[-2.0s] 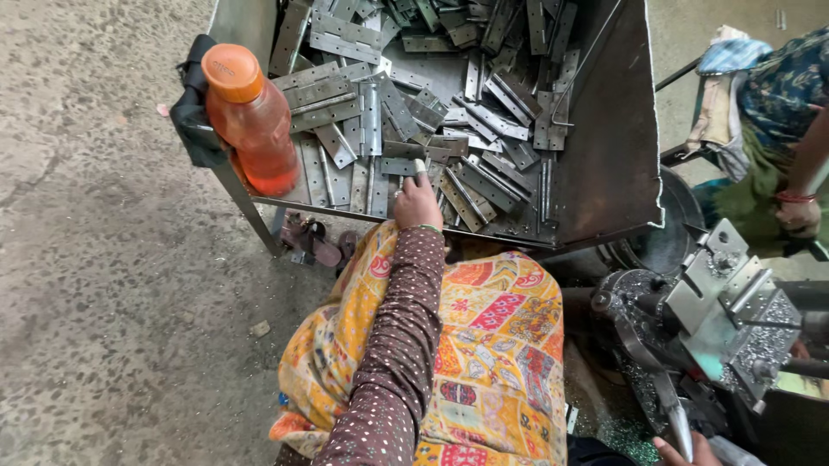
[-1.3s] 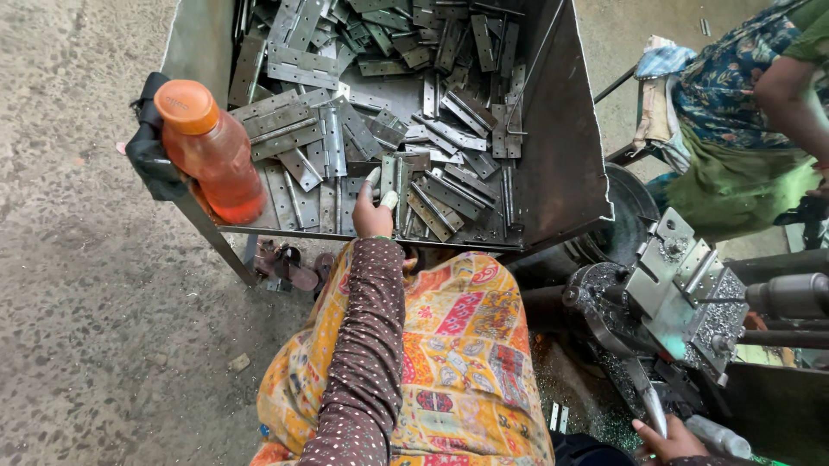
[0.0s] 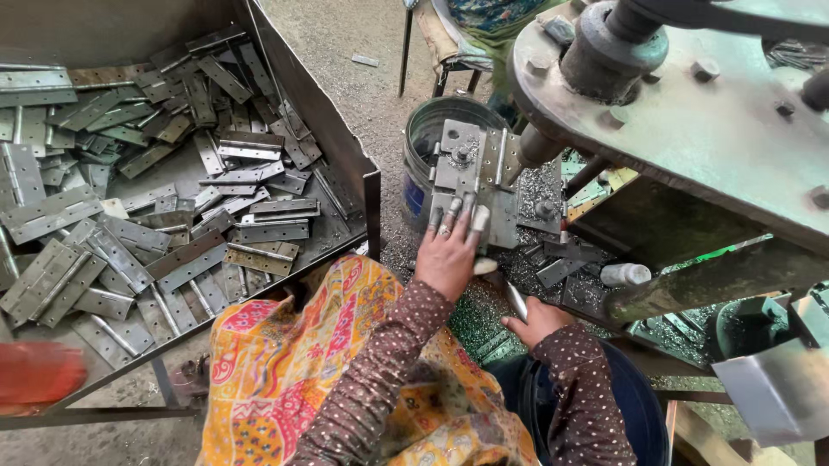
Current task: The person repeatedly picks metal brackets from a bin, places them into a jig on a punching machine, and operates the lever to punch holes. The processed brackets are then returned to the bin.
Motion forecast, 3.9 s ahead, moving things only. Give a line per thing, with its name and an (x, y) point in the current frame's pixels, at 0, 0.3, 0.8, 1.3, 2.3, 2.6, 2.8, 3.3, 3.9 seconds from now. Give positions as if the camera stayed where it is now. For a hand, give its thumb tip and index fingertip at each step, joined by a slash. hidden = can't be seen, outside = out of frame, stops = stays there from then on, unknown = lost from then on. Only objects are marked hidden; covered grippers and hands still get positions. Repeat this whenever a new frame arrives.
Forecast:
metal machine lever: (510, 294) (508, 292) (473, 270) (473, 270) (515, 300) (504, 326) (508, 317) (506, 322) (504, 324)
silver steel hinge: (469, 220) (482, 215) (521, 284) (502, 216) (500, 207) (503, 202) (501, 204) (502, 184) (505, 172)
left hand: (479, 250)/(479, 218) (491, 248)/(494, 225) (540, 289)/(534, 272) (522, 249)/(519, 234) (497, 246)/(489, 233) (495, 239)/(491, 226) (507, 235)/(490, 230) (500, 229)/(493, 218) (499, 221)/(493, 209)
right hand: (505, 321)/(530, 317) (505, 319)/(529, 314) (551, 291)/(569, 273) (560, 292)/(576, 276) (527, 306)/(551, 291) (497, 347)/(515, 335) (509, 345)/(530, 327) (498, 349)/(519, 334) (494, 351)/(520, 330)

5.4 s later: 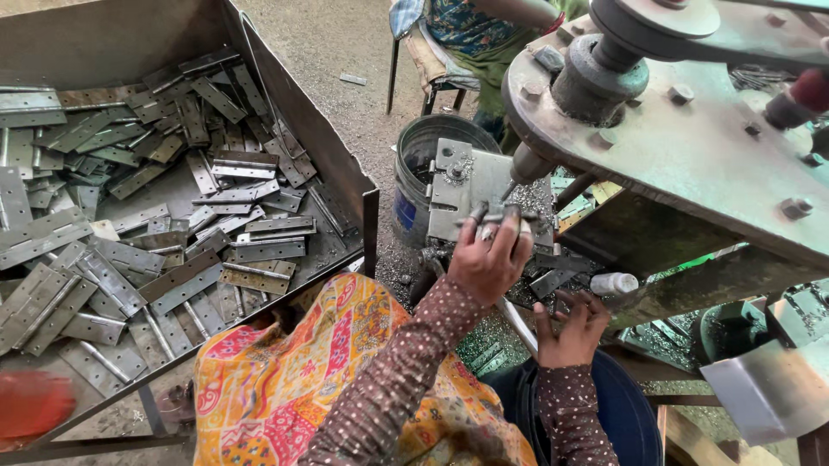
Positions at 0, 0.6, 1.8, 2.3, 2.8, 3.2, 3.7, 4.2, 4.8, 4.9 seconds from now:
metal machine lever: (516, 321) (515, 322) (502, 336) (497, 338) (512, 315) (495, 331) (494, 342) (513, 303) (534, 287) (536, 287)
silver steel hinge: (503, 230) (492, 230) (490, 206) (492, 203) (498, 192) (493, 188) (493, 179) (486, 167) stops
left hand: (525, 236)/(515, 231) (488, 257)/(484, 234) (488, 242)/(483, 228) (485, 246)/(484, 236) (490, 239)/(487, 226) (485, 241)/(484, 228) (484, 221)/(483, 213) (373, 263)/(367, 245) (286, 262)/(254, 243) (292, 260)/(259, 246)
right hand: (537, 307)/(561, 297) (529, 309)/(547, 299) (493, 361)/(510, 353) (495, 357)/(511, 345) (503, 344)/(529, 330) (489, 357)/(506, 343) (490, 362)/(508, 351) (529, 307)/(542, 297) (550, 285)/(564, 278) (550, 286)/(564, 280)

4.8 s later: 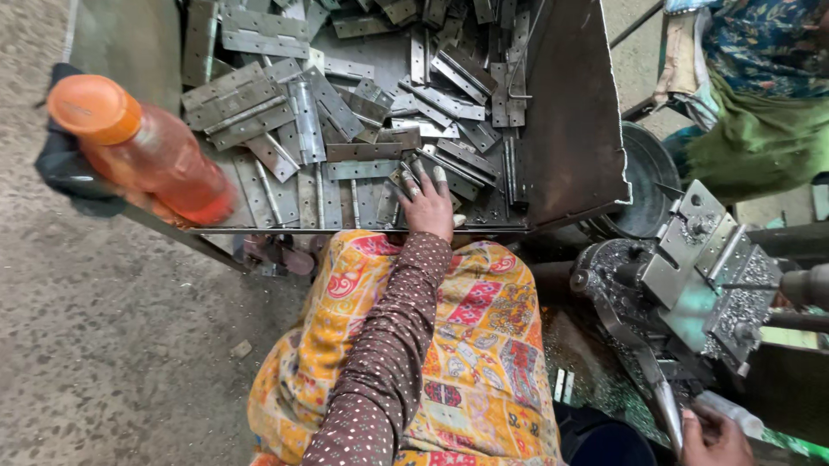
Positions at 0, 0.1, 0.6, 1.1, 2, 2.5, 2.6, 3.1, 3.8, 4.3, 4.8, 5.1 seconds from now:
metal machine lever: (661, 392) (661, 393) (646, 391) (648, 388) (594, 407) (622, 398) (599, 403) (629, 396) (615, 406) (622, 392) (607, 400) (590, 398)
silver steel hinge: (724, 254) (724, 254) (724, 254) (724, 254) (729, 262) (733, 240) (733, 239) hidden hidden hidden hidden hidden
brass-tinted hinge: (425, 189) (424, 188) (374, 148) (546, 234) (714, 322) (713, 299) (713, 299) (729, 289) (743, 275) (728, 267) (732, 274) (745, 270)
left hand: (448, 204)/(435, 168) (452, 205)/(434, 171) (373, 166)/(377, 144) (522, 249)/(536, 229) (675, 348)/(679, 331) (685, 332)/(680, 319) (684, 327)/(681, 311) (690, 326)/(684, 311) (701, 311)/(699, 299) (684, 304)/(673, 300) (697, 302)/(681, 297) (696, 305)/(688, 295)
right hand: (687, 408)/(703, 409) (683, 406)/(698, 408) (669, 408)/(679, 407) (674, 413)/(675, 411) (582, 423)/(600, 422) (606, 417)/(621, 424) (584, 424)/(602, 424) (608, 417)/(629, 420) (597, 427)/(614, 430) (599, 413)/(620, 422) (588, 415)/(612, 423) (576, 417)/(590, 423)

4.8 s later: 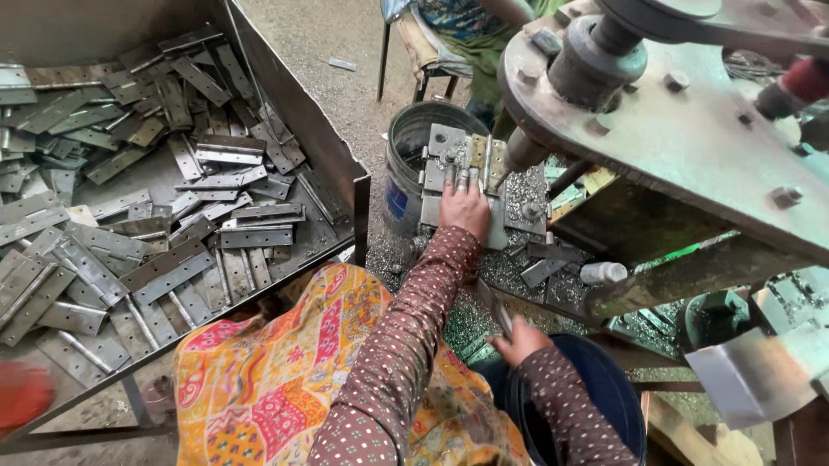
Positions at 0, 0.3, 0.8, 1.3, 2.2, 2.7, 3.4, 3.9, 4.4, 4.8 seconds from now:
metal machine lever: (499, 313) (492, 320) (515, 306) (536, 304) (532, 295) (497, 322) (494, 320) (509, 303) (507, 301) (492, 318)
brass-tinted hinge: (487, 164) (491, 156) (488, 169) (509, 237) (497, 218) (494, 200) (489, 181) (494, 175) (493, 178) (490, 165)
left hand: (482, 199)/(475, 203) (484, 202)/(478, 198) (481, 210)/(477, 207) (504, 258)/(504, 242) (503, 249)/(487, 221) (493, 226)/(487, 210) (485, 218)/(482, 204) stops
right hand: (490, 335)/(516, 328) (487, 343)/(507, 339) (522, 297)/(536, 288) (547, 285)/(559, 278) (538, 290)/(551, 283) (492, 342)/(507, 333) (489, 342)/(506, 331) (501, 330)/(523, 322) (497, 324)/(520, 323) (485, 342)/(503, 333)

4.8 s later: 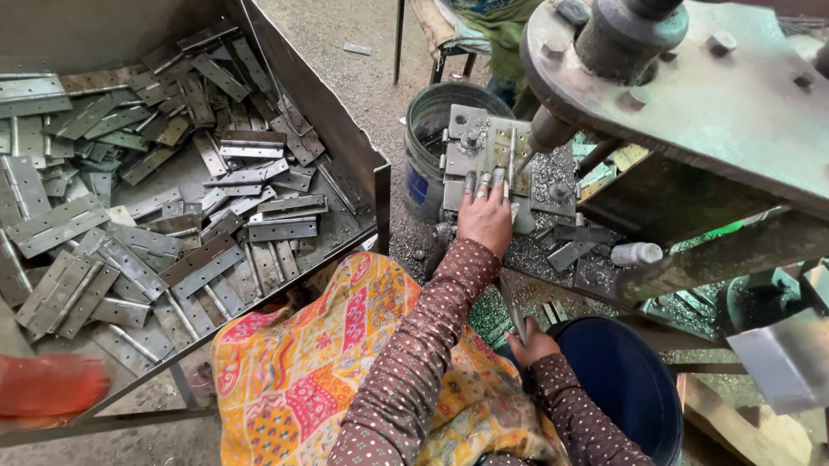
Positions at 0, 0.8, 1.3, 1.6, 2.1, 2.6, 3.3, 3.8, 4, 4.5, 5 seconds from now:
metal machine lever: (513, 313) (522, 310) (524, 297) (524, 297) (523, 263) (518, 259) (529, 251) (533, 257) (536, 258) (523, 259) (532, 267)
grey folded steel hinge: (282, 228) (282, 228) (282, 228) (282, 228) (282, 228) (282, 228) (286, 205) (293, 182) (302, 195) stops
silver steel hinge: hidden hidden hidden hidden hidden hidden hidden hidden (234, 212) (408, 196) (511, 196)
left hand: (503, 214)/(502, 204) (498, 243)/(503, 220) (400, 283)/(465, 286) (414, 295)/(429, 269) (410, 300)/(402, 268) (413, 292)/(403, 262) (329, 203)/(289, 179) (265, 201)/(251, 188) (236, 220)/(229, 208) (403, 227)/(401, 213) (510, 236)/(504, 215)
right hand: (506, 337)/(524, 328) (519, 329)/(542, 316) (422, 407)/(403, 380) (469, 372)/(450, 354) (539, 262)/(555, 262) (535, 273)/(555, 285) (545, 275)/(575, 291) (547, 281)/(579, 292) (546, 283)/(578, 294) (529, 283)/(557, 287) (529, 289)/(555, 289)

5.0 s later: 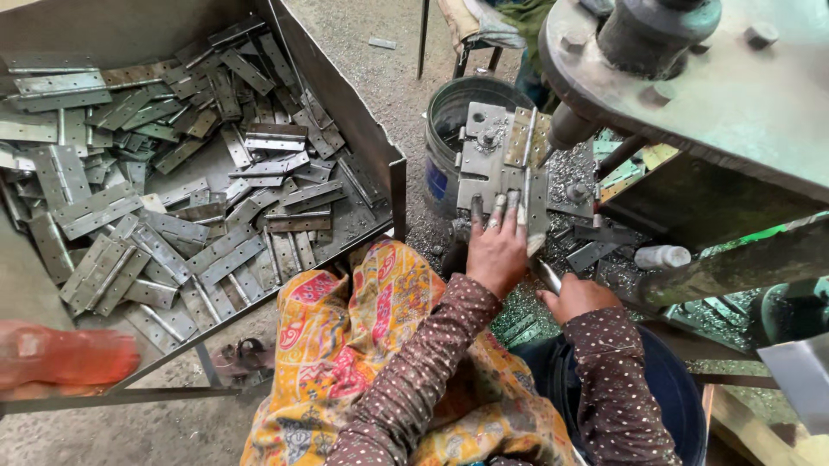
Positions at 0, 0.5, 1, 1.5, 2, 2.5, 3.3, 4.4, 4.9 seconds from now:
metal machine lever: (544, 272) (526, 311) (527, 318) (545, 287) (545, 295) (529, 312) (555, 291) (536, 300) (548, 287)
silver steel hinge: (523, 198) (522, 186) (520, 174) (527, 159) (530, 155) (526, 140) (543, 197) (526, 190) (531, 184)
left hand: (522, 240)/(515, 218) (514, 233)/(511, 219) (518, 216)/(511, 202) (522, 211)/(518, 197) (518, 203)/(513, 196) (515, 183)/(509, 187) (552, 216)/(546, 210) (518, 217)/(514, 200) (523, 219)/(516, 198)
right hand: (541, 294)/(568, 295) (522, 336)/(540, 329) (524, 330)/(542, 329) (540, 313)/(563, 307) (539, 316)/(563, 312) (523, 332)/(541, 329) (590, 269)/(613, 263) (535, 321)/(556, 301) (536, 311)/(560, 305)

